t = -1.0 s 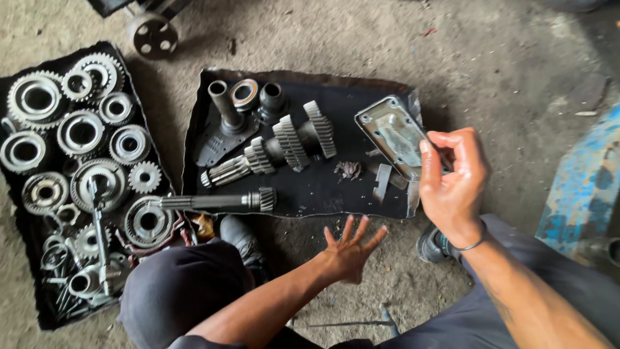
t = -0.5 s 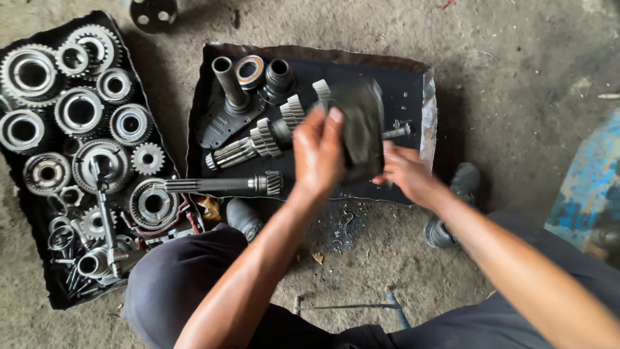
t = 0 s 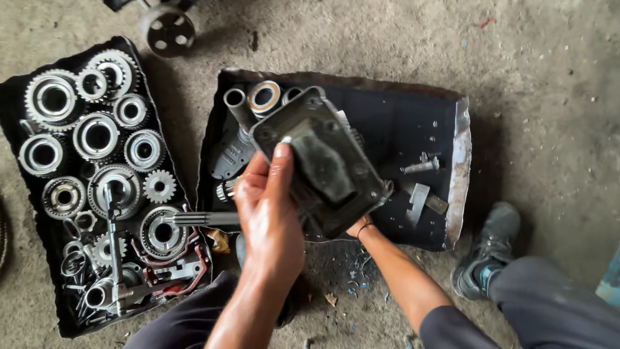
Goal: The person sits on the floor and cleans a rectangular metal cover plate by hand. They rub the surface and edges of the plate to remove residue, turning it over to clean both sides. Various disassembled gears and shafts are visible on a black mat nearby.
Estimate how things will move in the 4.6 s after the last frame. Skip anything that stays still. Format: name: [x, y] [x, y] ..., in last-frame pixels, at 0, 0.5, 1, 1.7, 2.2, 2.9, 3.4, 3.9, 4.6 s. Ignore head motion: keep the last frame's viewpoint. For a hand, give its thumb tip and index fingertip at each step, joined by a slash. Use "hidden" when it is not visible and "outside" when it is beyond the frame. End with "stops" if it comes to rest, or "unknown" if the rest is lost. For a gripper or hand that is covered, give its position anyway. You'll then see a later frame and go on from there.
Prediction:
rectangular metal cover plate: [323, 162] [317, 160] [305, 166] [301, 164] [300, 165] [371, 213] [382, 224] [389, 232] [384, 224]
small metal bolt: hidden hidden hidden hidden hidden [407, 179] [418, 184] [423, 186] [412, 181]
left hand: [283, 147]/[305, 143] [281, 146]/[303, 142] [266, 154]/[289, 144] [260, 150]/[286, 143] [260, 151]/[287, 142] [354, 182]/[369, 186] [372, 202]/[374, 206] [378, 213]/[377, 218] [371, 192]/[383, 198]
right hand: [326, 207]/[331, 184] [347, 195]/[349, 185] [340, 194]/[349, 179] [364, 193]/[360, 194] [366, 195]/[366, 183] [422, 190]/[418, 178] [427, 191]/[423, 183] [432, 191]/[441, 181] [416, 194]/[426, 180]

